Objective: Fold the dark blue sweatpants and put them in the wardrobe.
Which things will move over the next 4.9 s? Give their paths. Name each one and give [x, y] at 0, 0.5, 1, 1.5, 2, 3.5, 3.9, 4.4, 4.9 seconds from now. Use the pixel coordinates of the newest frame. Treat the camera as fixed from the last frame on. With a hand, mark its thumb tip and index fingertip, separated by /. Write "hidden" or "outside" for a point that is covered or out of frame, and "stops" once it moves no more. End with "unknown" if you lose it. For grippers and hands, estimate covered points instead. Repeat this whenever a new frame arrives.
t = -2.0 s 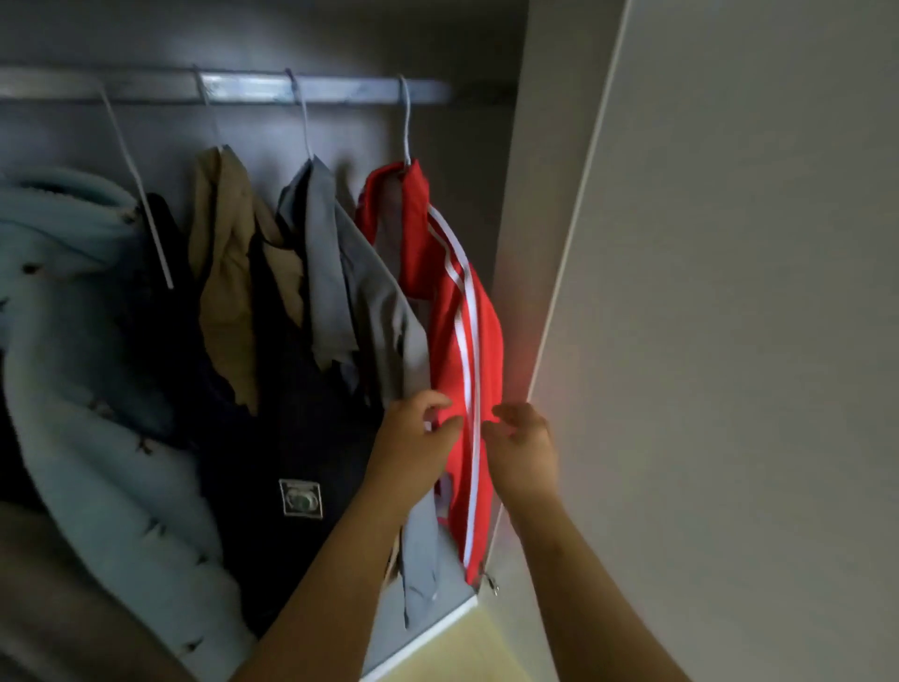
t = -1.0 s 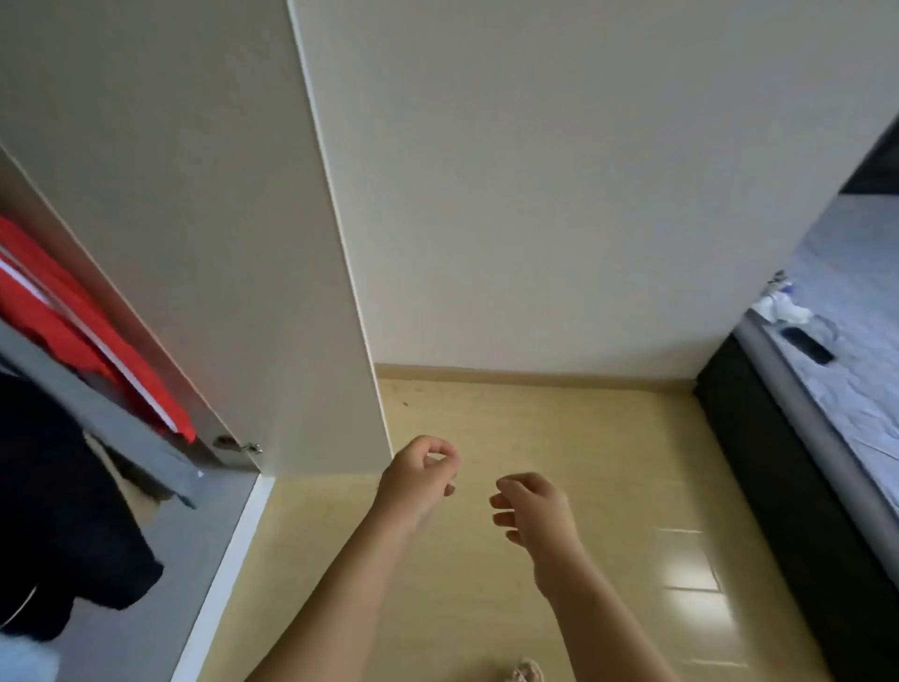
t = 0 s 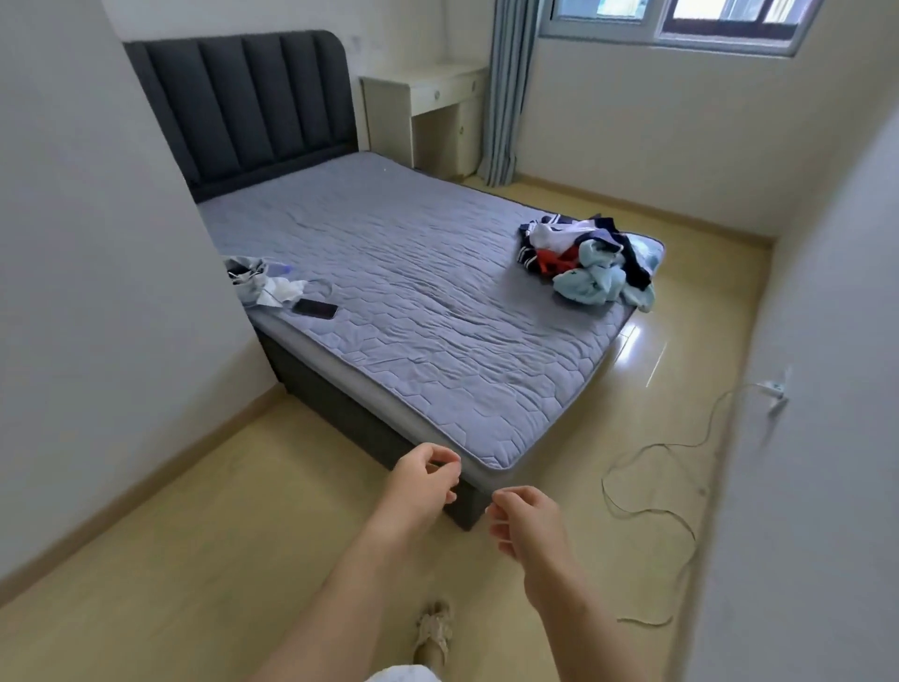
dark blue sweatpants with white stripes: [596, 239] [596, 239] [596, 239] [596, 239] [596, 239] [588, 193] [583, 166] [581, 129] [589, 132]
left hand: [453, 463]/[460, 462] [544, 301]/[550, 299] [632, 254]/[641, 251] [644, 219]/[649, 218] [618, 192]/[623, 190] [585, 173]/[598, 161] [601, 144]/[610, 132] [586, 117]/[592, 105] [582, 114]/[576, 118]
right hand: [497, 501]/[488, 499] [574, 323]/[571, 320] [662, 266]/[661, 262] [675, 226]/[674, 224] [646, 200]/[645, 199] [616, 200]/[608, 198] [600, 176]/[596, 178] [596, 125]/[601, 119] [609, 84]/[607, 76]

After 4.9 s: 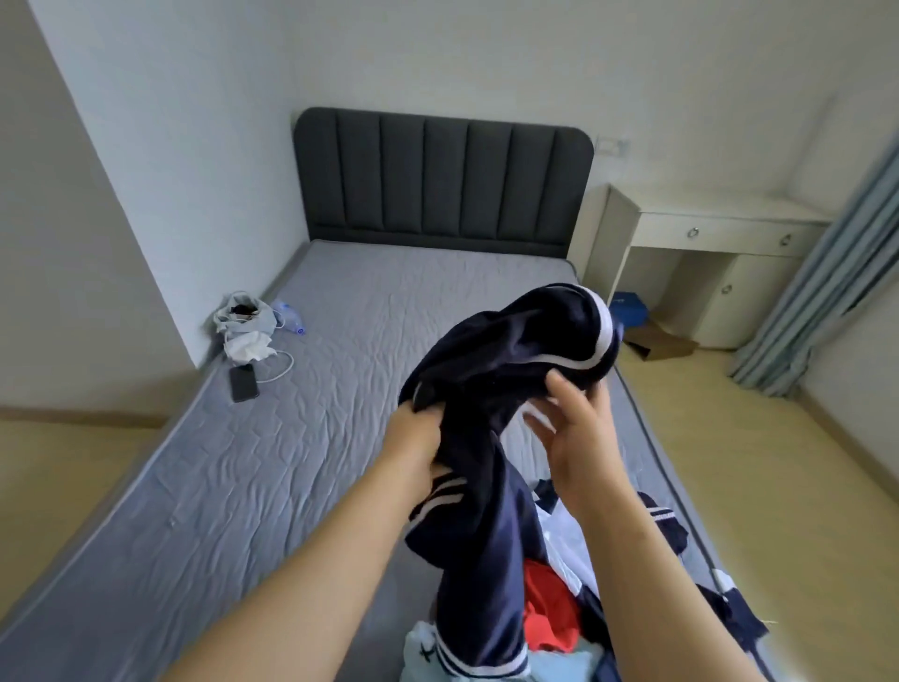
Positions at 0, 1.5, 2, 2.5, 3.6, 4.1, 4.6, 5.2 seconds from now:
dark blue sweatpants with white stripes: [478, 443] [483, 465] [469, 331] [536, 21] [470, 502] [456, 511] [449, 488] [453, 503]
left hand: [451, 394]/[454, 392] [470, 331]/[444, 333] [458, 130]/[446, 152] outside [414, 427]/[413, 426] [376, 409]/[375, 411] [340, 393]/[382, 393] [419, 415]/[421, 412]
right hand: [542, 373]/[553, 349] [476, 411]/[493, 349] [515, 203]/[548, 172] outside [556, 453]/[557, 435] [524, 453]/[539, 430] [542, 426]/[525, 416] [490, 431]/[502, 428]

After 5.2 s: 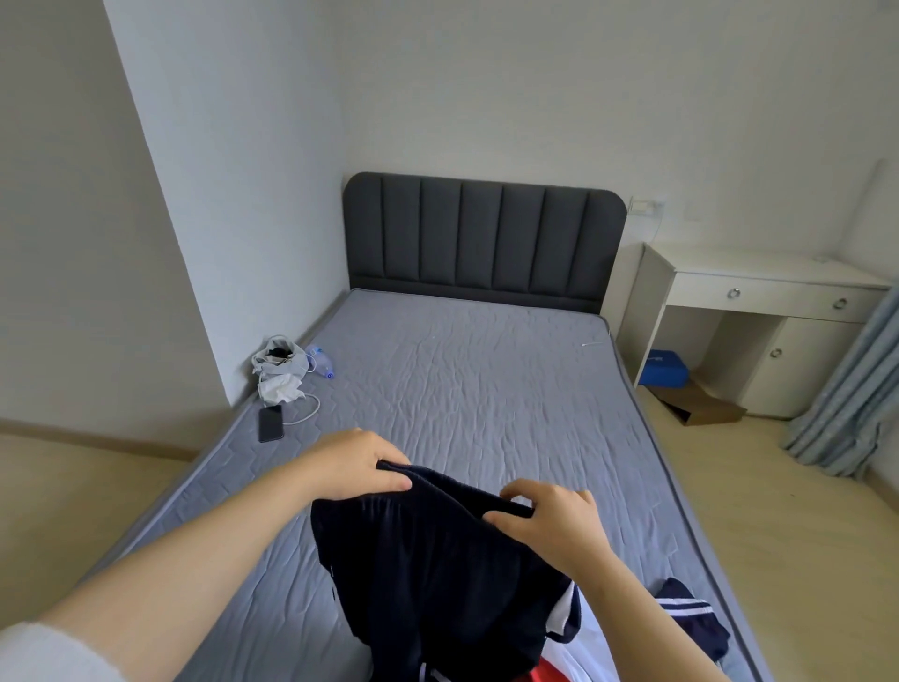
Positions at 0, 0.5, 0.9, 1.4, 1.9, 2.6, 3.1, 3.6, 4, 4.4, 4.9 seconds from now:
dark blue sweatpants with white stripes: [442, 577] [428, 566] [441, 556] [446, 581] [439, 551] [387, 504] [103, 320] [14, 303] [103, 317] [213, 291] [145, 232]
left hand: [412, 479]/[416, 476] [402, 453]/[372, 468] [432, 441]/[414, 454] [520, 486]/[482, 481] [413, 467]/[426, 438] [353, 402]/[358, 379] [49, 168]/[34, 134] outside [12, 144]/[46, 169] [151, 110]/[156, 94] [63, 97]/[33, 70]
right hand: [482, 502]/[497, 499] [486, 501]/[474, 492] [488, 489]/[497, 495] [499, 459]/[484, 459] [476, 484]/[476, 431] [407, 412]/[408, 411] [122, 215]/[110, 222] [39, 120]/[27, 130] [122, 148]/[130, 166] [264, 122]/[252, 125] [207, 115]/[199, 132]

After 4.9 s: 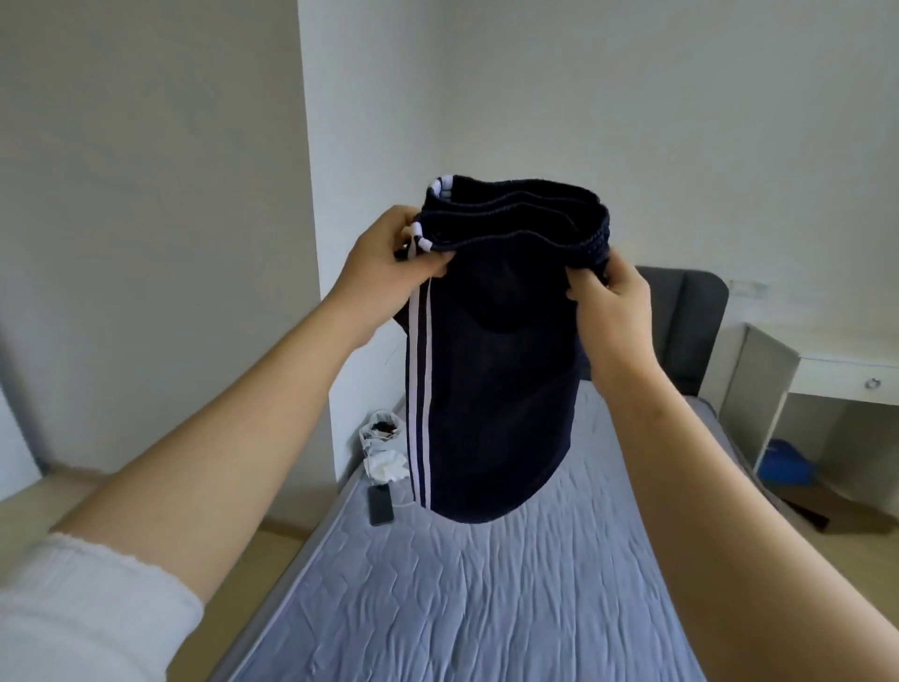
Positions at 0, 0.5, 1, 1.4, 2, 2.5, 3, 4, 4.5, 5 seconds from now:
dark blue sweatpants with white stripes: [494, 366] [486, 660] [487, 667] [478, 653] [475, 675] outside outside outside outside outside
left hand: [449, 245]/[442, 225] [436, 612]/[438, 594] [452, 585]/[449, 574] [453, 634]/[446, 617] outside outside outside outside outside outside
right hand: [573, 259]/[563, 273] [533, 631]/[536, 636] [524, 611]/[520, 614] [512, 671]/[519, 654] outside outside outside outside outside outside

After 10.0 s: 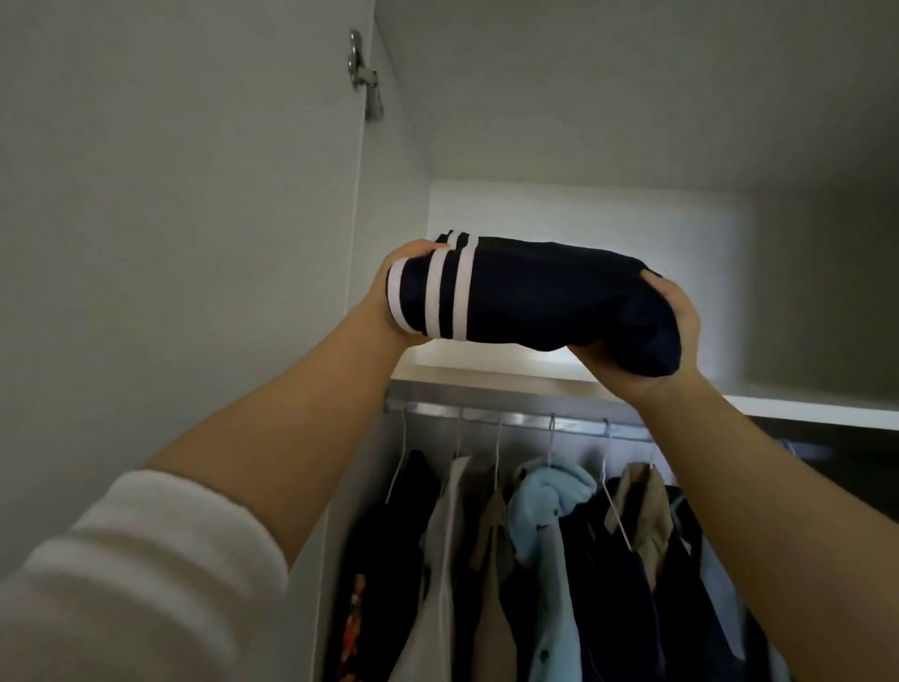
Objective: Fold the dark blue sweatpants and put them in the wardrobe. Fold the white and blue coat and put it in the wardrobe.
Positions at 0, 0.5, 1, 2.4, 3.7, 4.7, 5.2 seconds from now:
dark blue sweatpants with white stripes: hidden [499, 349] [483, 353] [455, 347] hidden hidden hidden

